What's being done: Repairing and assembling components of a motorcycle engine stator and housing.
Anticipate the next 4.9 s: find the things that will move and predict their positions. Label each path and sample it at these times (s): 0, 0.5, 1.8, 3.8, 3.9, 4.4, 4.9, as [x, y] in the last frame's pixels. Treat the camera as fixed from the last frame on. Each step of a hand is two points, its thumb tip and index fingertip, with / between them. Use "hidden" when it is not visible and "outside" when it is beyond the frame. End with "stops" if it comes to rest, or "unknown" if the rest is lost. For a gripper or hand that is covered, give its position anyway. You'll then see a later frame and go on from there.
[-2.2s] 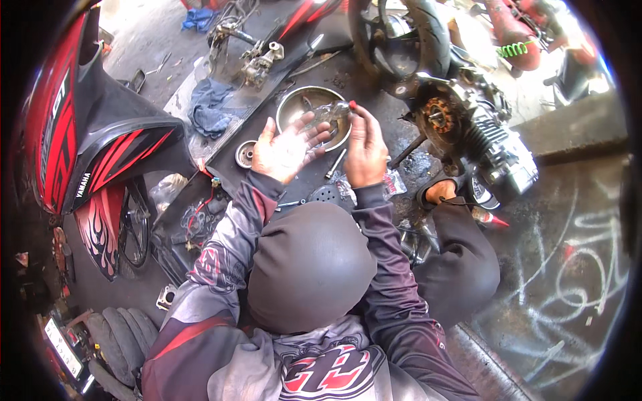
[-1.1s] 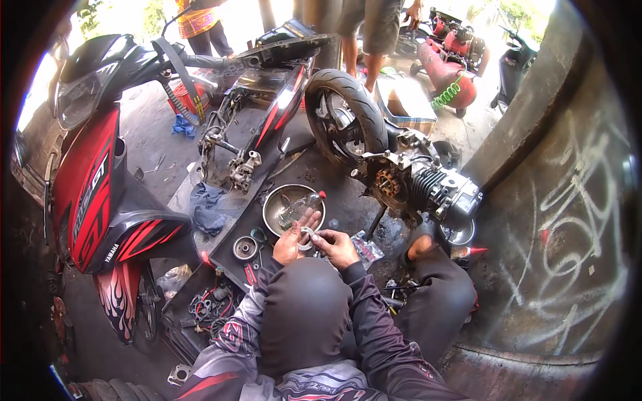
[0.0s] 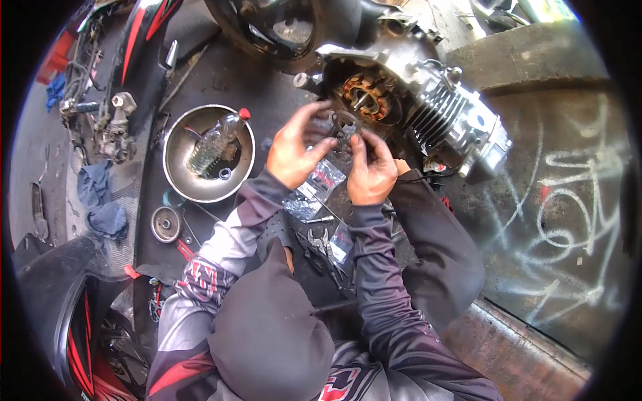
metal ring plate: [343, 128] [360, 107] [368, 103] stops
left hand: [332, 142]/[327, 108] [354, 125]/[348, 93] [361, 116]/[355, 93] [352, 92]/[342, 74] [353, 91]/[342, 74] [353, 91]/[339, 67] [351, 90]/[337, 70]
right hand: [357, 139]/[359, 134] [371, 122]/[381, 118] [374, 123]/[378, 122] [374, 110]/[396, 103] [374, 108]/[397, 102] [372, 107]/[396, 103] [309, 198]/[308, 193]

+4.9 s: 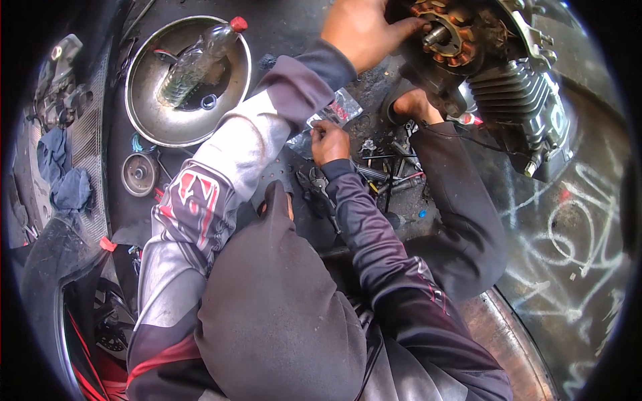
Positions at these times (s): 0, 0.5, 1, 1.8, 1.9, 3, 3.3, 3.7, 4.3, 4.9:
small silver screw: hidden hidden hidden hidden hidden [456, 52] [456, 56] [455, 52] [447, 62] [432, 46]
right hand: [316, 130]/[315, 124] [300, 133]/[312, 130] [373, 108]/[376, 103] [453, 58]/[449, 48] [451, 60]/[447, 49] [462, 66]/[450, 52] [459, 70]/[451, 61] [460, 61]/[454, 53] [451, 73]/[448, 67] [440, 58]/[432, 49]

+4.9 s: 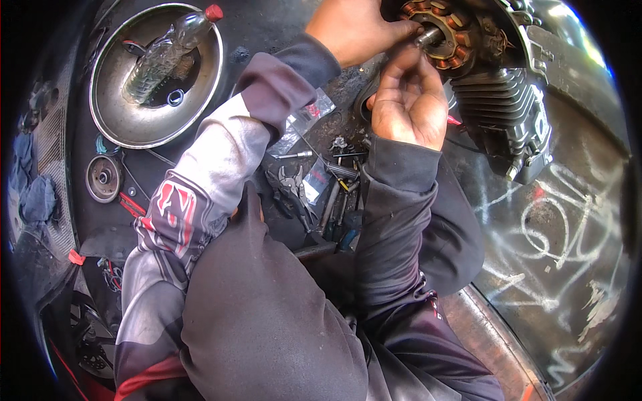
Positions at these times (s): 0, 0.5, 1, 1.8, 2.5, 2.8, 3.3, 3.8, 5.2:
small silver screw: [419, 45] [436, 53] [445, 53] [442, 50] hidden hidden hidden hidden hidden
socket with long screwdriver bit: [297, 154] [297, 154] [297, 154] [297, 154] [297, 154] [297, 154] [297, 154] [297, 154] [354, 81]
left hand: [415, 18]/outside [417, 19]/outside [417, 19]/outside [415, 18]/outside [285, 81]/[284, 72] [263, 114]/[271, 109] [274, 113]/[281, 104] [246, 121]/[248, 110] [367, 41]/[362, 43]
right hand: [427, 58]/[419, 48] [434, 66]/[428, 55] [449, 67]/[436, 58] [444, 59]/[433, 49] [450, 54]/[448, 44] [445, 52]/[448, 44] [442, 71]/[452, 78] [343, 130]/[335, 133] [351, 107]/[347, 96]

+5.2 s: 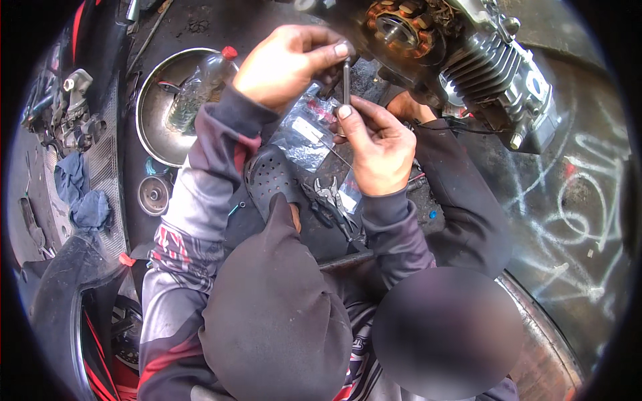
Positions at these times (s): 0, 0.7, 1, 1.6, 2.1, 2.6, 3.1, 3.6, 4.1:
socket with long screwdriver bit: [346, 88] [362, 64] [354, 47] [341, 45] [344, 49] [357, 44] [364, 42] [360, 37] [351, 39]
left hand: [346, 53]/[347, 55] [389, 13]/[380, 24] [369, 19]/[367, 41] [353, 32]/[337, 40] [360, 35]/[332, 42] [376, 25]/[357, 39] [409, 13]/[392, 15] [396, 7]/[377, 4] [394, 8]/[362, 19]
right hand: [347, 111]/[345, 103] [375, 63]/[357, 60] [372, 54]/[357, 38] [348, 53]/[334, 39] [348, 56]/[328, 42] [355, 57]/[336, 40] [351, 46]/[332, 41] [351, 45]/[330, 45] [354, 38]/[334, 40]

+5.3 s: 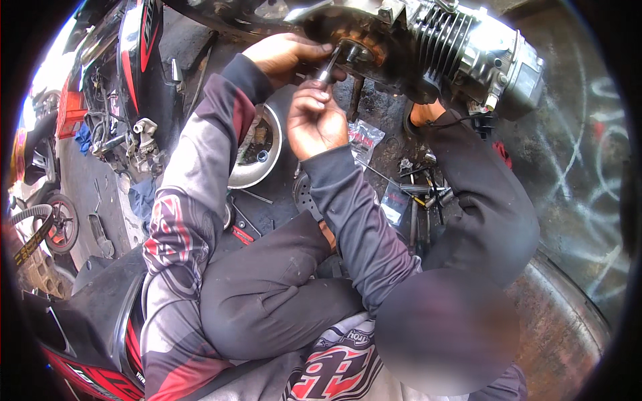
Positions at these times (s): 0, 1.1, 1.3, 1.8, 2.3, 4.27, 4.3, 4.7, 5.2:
socket with long screwdriver bit: [328, 68] [346, 86] [352, 83] [342, 82] [344, 79] [364, 155] [364, 154] [354, 152] [349, 148]
left hand: [331, 53]/[331, 63] [349, 66]/[357, 73] [351, 68]/[362, 79] [351, 61]/[364, 75] [346, 56]/[357, 72] [346, 159]/[345, 152] [347, 156]/[346, 150] [333, 145]/[333, 134] [334, 142]/[336, 134]
right hand: [335, 81]/[324, 74] [354, 93]/[339, 97] [357, 93]/[342, 95] [353, 92]/[335, 83] [355, 91]/[333, 87] [368, 164]/[368, 163] [369, 164]/[369, 162] [361, 161]/[364, 154] [362, 158]/[363, 153]

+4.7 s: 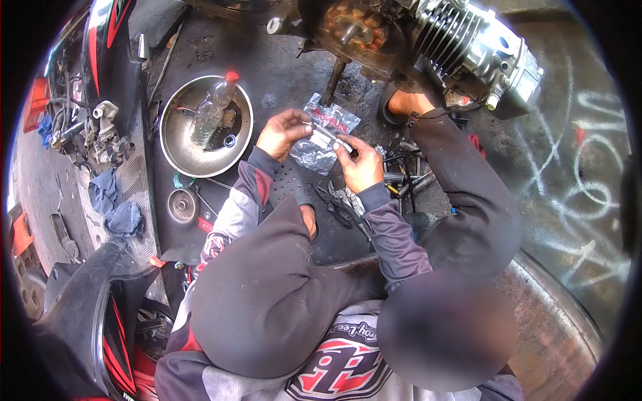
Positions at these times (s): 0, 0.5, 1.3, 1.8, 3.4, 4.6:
socket with long screwdriver bit: [331, 137] [327, 133] [338, 73] [330, 68] [308, 43] [333, 58]
cordless impact wrench: hidden hidden hidden [425, 216] [427, 229] [293, 131]
left hand: [309, 129]/[309, 118] [312, 126]/[314, 118] [340, 44]/[347, 52] [345, 52]/[344, 65] [295, 61]/[306, 48] [325, 58]/[329, 60]
right hand: [339, 148]/[341, 140] [342, 145]/[342, 139] [337, 81]/[327, 85] [337, 80]/[322, 75] [421, 242]/[433, 235] [308, 177]/[336, 130]

